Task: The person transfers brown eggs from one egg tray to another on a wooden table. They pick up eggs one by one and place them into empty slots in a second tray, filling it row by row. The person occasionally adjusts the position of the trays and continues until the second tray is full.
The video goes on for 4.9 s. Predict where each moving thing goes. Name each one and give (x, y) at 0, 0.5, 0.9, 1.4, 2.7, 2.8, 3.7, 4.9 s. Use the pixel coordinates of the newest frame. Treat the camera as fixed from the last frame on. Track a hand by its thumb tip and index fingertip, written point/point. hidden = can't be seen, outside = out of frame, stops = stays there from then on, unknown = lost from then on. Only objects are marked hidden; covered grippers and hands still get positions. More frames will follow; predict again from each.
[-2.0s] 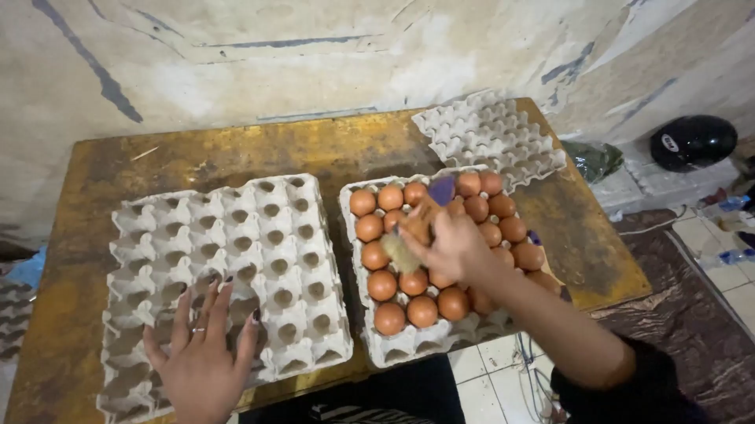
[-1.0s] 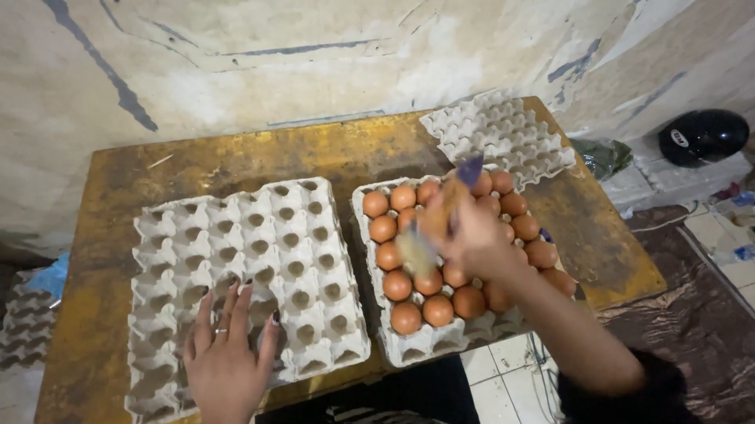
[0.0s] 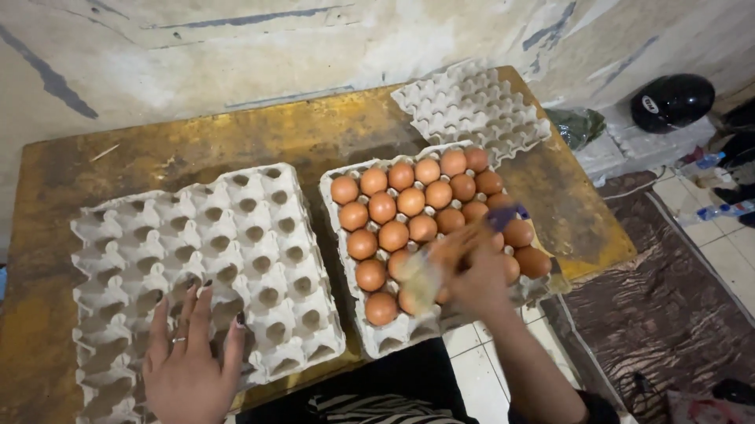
wooden brush with purple tip: (458, 250) (531, 236) (531, 245) (480, 156) (568, 216) (624, 182) (542, 117) (406, 216)
right hand: (437, 258)/(446, 257) (487, 235)/(500, 237) (495, 236)/(518, 241) (461, 168)/(480, 156) (546, 224)/(556, 240) (564, 192)/(565, 200) (512, 122)/(528, 133) (386, 240)/(390, 237)

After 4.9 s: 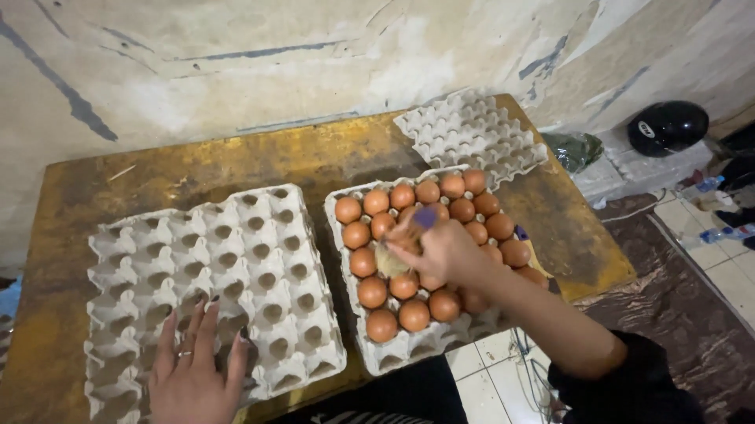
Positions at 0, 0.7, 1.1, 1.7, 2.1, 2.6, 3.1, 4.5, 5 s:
wooden brush with purple tip: (405, 236) (398, 257) (496, 233) (436, 195) (417, 162) (475, 152) (356, 177) (547, 184) (348, 238)
right hand: (385, 258)/(389, 255) (383, 278)/(386, 273) (472, 247)/(497, 266) (414, 204)/(426, 198) (415, 171)/(417, 160) (458, 156)/(468, 169) (348, 190)/(371, 197) (517, 193)/(541, 193) (340, 255)/(363, 266)

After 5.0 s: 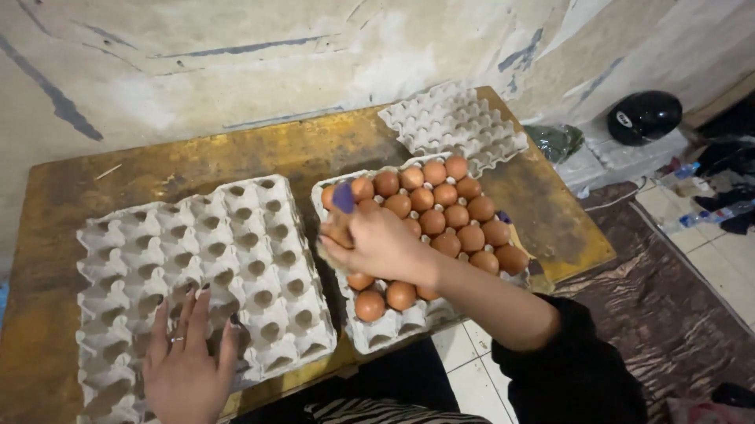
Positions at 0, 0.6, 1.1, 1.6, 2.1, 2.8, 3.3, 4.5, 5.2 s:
wooden brush with purple tip: (337, 221) (424, 233) (490, 254) (394, 358) (539, 297) (607, 299) (520, 244) (508, 256) (508, 256)
brown egg: (369, 305) (369, 305) (369, 305) (369, 305) (369, 305) (369, 305) (369, 305) (302, 316) (299, 314)
brown egg: (400, 294) (400, 294) (400, 294) (400, 294) (400, 294) (400, 294) (400, 294) (399, 295) (287, 279)
left hand: (231, 324)/(207, 292) (230, 323)/(205, 292) (226, 323)/(204, 293) (225, 324)/(202, 295) (230, 321)/(201, 296) (223, 324)/(193, 301) (361, 334)/(350, 289) (310, 334)/(298, 305) (316, 331)/(271, 299)
right hand: (330, 238)/(352, 247) (405, 252)/(427, 236) (462, 258)/(472, 260) (381, 334)/(405, 358) (515, 283)/(521, 303) (583, 280)/(606, 287) (521, 258)/(532, 269) (390, 308)/(406, 278) (285, 291)/(294, 263)

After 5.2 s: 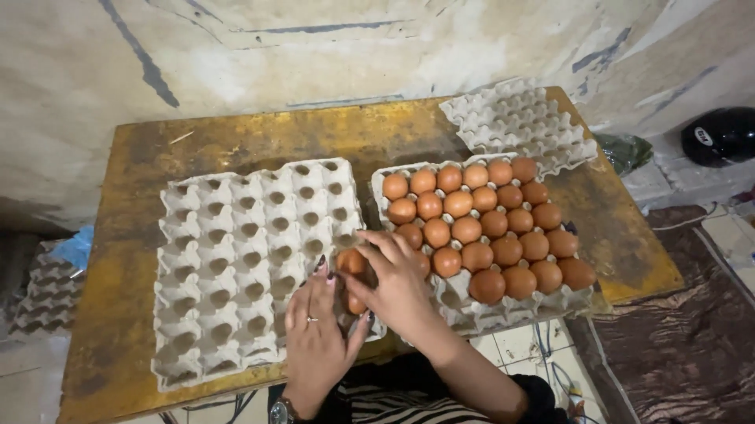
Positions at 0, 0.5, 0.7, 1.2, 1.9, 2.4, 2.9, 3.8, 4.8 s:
brown egg: (418, 265) (414, 267) (412, 266) (347, 235) stops
brown egg: (408, 236) (408, 236) (408, 236) (402, 228) (393, 216) (341, 208) stops
brown egg: (395, 186) (395, 186) (395, 186) (395, 186) (395, 186) (394, 190) (395, 189) (335, 181) (334, 181)
left hand: (369, 318)/(331, 280) (370, 314)/(350, 274) stops
right hand: (346, 275)/(356, 249) (405, 278)/(426, 250) (401, 275)/(425, 258) (353, 241)/(355, 220) (378, 226)/(398, 208) (381, 211)/(387, 189) (409, 211)/(414, 208) (341, 180)/(345, 177) (339, 186)/(329, 163)

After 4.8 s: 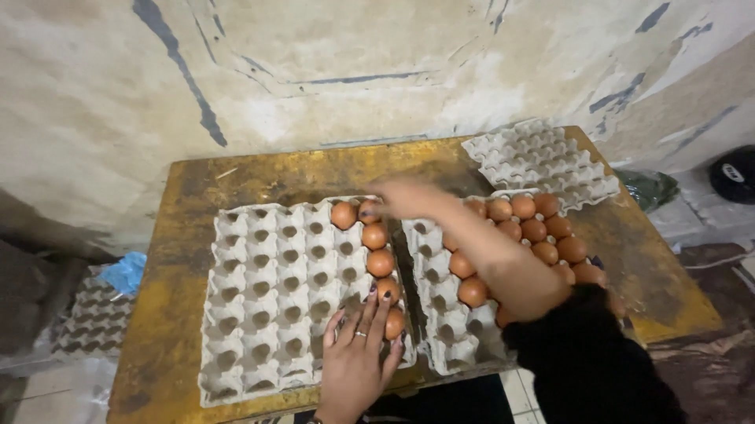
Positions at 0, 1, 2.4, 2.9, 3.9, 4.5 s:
brown egg: (462, 264) hidden hidden (444, 261) (358, 294) (358, 294)
brown egg: (473, 291) (473, 291) (473, 291) (473, 291) (466, 290) (359, 330)
left hand: (400, 340)/(386, 298) (400, 362)/(371, 310) (327, 325)/(310, 290) stops
right hand: (372, 216)/(362, 195) (362, 247)/(352, 217) (390, 266)/(386, 238) (437, 278)/(432, 253) (463, 317)/(456, 281) (376, 349)/(358, 333)

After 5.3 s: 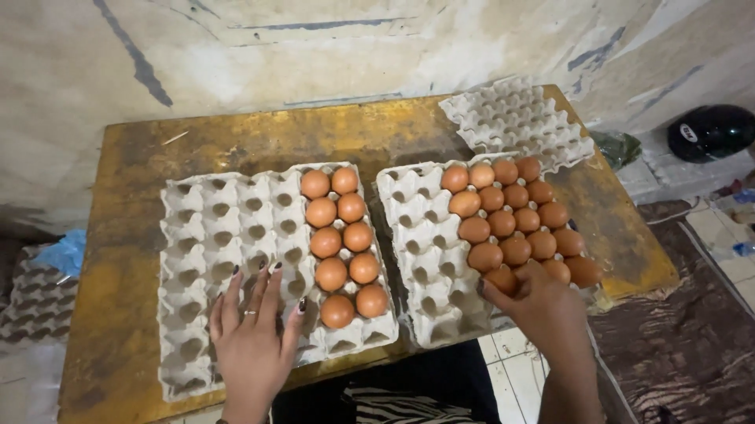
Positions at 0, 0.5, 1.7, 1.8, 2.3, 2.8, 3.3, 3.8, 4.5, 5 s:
brown egg: (500, 280) (299, 315) stops
brown egg: (485, 257) (485, 257) (299, 277) stops
brown egg: (474, 230) (474, 230) (474, 230) (474, 230) (474, 230) (477, 223) (290, 247) stops
brown egg: (465, 204) (465, 204) (465, 204) (465, 204) (465, 204) (465, 204) (465, 204) (462, 199) (282, 219) (287, 216)
left hand: (298, 310)/(278, 272) (284, 343)/(265, 273) (291, 320)/(270, 275) (298, 327)/(277, 272) (311, 325)/(291, 273) stops
right hand: (484, 292)/(518, 281) (299, 338)/(295, 292) (305, 293)/(291, 260) (305, 289)/(292, 265) (350, 306)/(338, 287) (464, 226)/(482, 214) (307, 249)/(278, 229) (452, 198)/(474, 192) (306, 225)/(282, 212) (451, 179)/(452, 177)

